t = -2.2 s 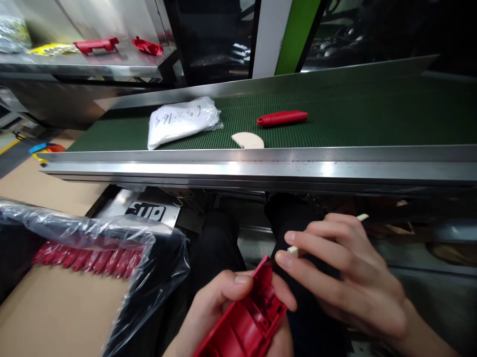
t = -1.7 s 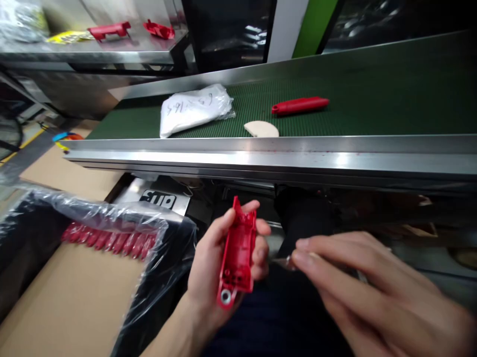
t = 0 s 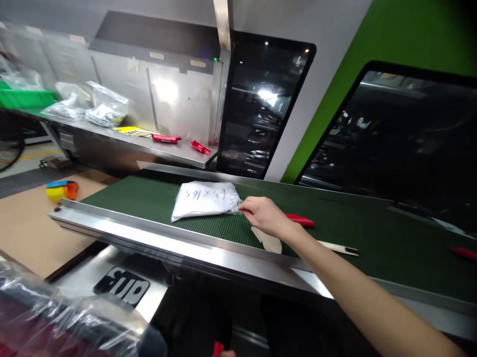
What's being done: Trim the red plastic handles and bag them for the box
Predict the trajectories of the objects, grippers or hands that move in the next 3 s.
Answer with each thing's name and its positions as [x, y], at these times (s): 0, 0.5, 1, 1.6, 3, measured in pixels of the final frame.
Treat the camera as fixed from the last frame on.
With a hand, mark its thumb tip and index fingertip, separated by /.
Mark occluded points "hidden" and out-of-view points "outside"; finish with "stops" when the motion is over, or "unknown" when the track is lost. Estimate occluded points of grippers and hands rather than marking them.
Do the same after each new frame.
small clear plastic bag: [237, 207] [223, 201] [221, 238] [239, 346] outside
right hand: [240, 215]/[240, 210] [216, 205]/[219, 202] [211, 250]/[216, 253] [245, 342]/[243, 345] outside

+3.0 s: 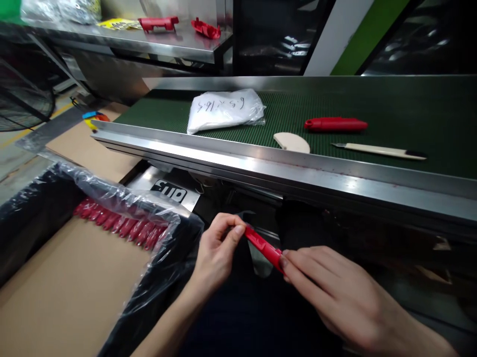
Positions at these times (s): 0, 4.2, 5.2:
red plastic handle: [335, 125] hidden [275, 250]
small clear plastic bag: hidden [258, 111] [289, 240]
right hand: [303, 284]/[282, 270] [235, 136]/[242, 142] [297, 253]/[291, 257]

